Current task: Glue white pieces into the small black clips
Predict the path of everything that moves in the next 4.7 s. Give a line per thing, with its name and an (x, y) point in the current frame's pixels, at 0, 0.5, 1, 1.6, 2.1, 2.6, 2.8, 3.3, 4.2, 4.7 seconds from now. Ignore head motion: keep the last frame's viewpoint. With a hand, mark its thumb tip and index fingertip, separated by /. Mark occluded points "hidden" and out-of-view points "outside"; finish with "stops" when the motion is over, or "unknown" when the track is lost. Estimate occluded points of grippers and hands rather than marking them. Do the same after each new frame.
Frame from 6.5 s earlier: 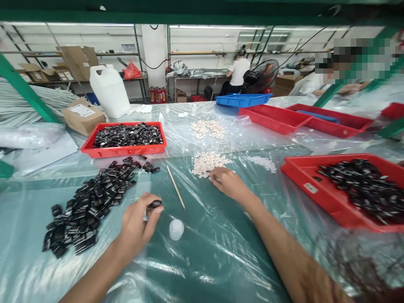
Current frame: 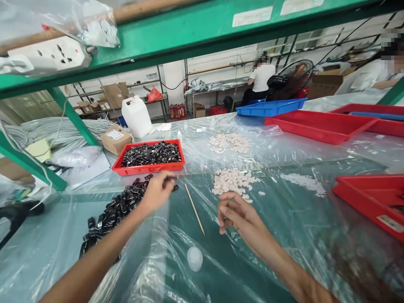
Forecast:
small black clip: (169, 179) (175, 189) stops
small black clip: hidden hidden hidden (175, 218) (175, 221) (175, 226) (176, 230) (178, 235) (184, 240) (185, 241)
translucent glue bottle: (195, 258) (195, 258) (194, 260) hidden hidden (210, 228) (204, 234) (202, 235) (212, 248) (212, 250)
left hand: (175, 178)/(176, 178) (151, 199)/(148, 202) (155, 205)/(154, 201) (173, 225)/(178, 220) unknown
right hand: (219, 203)/(219, 202) (209, 222)/(208, 222) (209, 276)/(197, 256) unknown

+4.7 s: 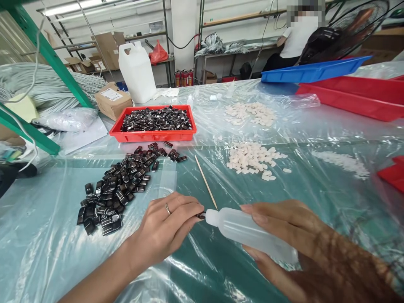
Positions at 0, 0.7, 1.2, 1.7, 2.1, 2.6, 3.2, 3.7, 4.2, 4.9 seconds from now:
small black clip: (201, 215) (200, 216) (202, 219) (203, 220) stops
translucent glue bottle: (251, 233) (251, 239) (254, 233) (255, 238) (257, 238) (261, 244) (259, 246) (257, 245) (260, 249) (255, 244)
left hand: (198, 215)/(204, 210) (198, 217)/(202, 211) (199, 219)/(204, 214) (200, 220)/(204, 215) (201, 221)/(204, 216) (202, 223)/(206, 218) (201, 223)/(205, 218) (201, 223)/(204, 217) (201, 223)/(203, 216) (201, 223)/(206, 218)
right hand: (259, 245)/(250, 218) (266, 256)/(243, 240) (256, 247)/(253, 215) (259, 246)/(246, 233) (268, 248)/(253, 222) (261, 257)/(251, 241) (274, 252)/(260, 247) (265, 261)/(253, 250) (235, 250)/(232, 225) (256, 258)/(251, 249)

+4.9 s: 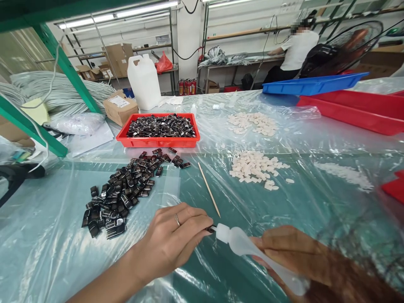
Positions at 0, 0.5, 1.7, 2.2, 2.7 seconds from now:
small black clip: (210, 229) (185, 200) hidden (177, 189) (174, 184)
translucent glue bottle: (260, 253) (262, 177) (260, 179) (255, 182) (232, 187)
left hand: (206, 230)/(212, 224) (190, 205)/(189, 200) unknown
right hand: (261, 268)/(256, 257) (270, 171)/(264, 174) (270, 169)/(249, 176) (256, 174)/(243, 182) (228, 183)/(229, 184)

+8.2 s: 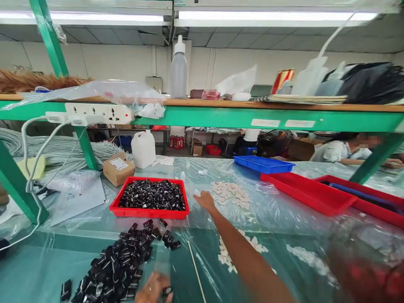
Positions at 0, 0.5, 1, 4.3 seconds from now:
small white scrap: (197, 193) (194, 188) (191, 184) (191, 184)

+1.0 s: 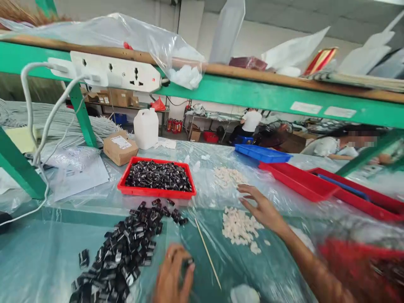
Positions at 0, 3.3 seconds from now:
right hand: (236, 191)/(236, 190) outside

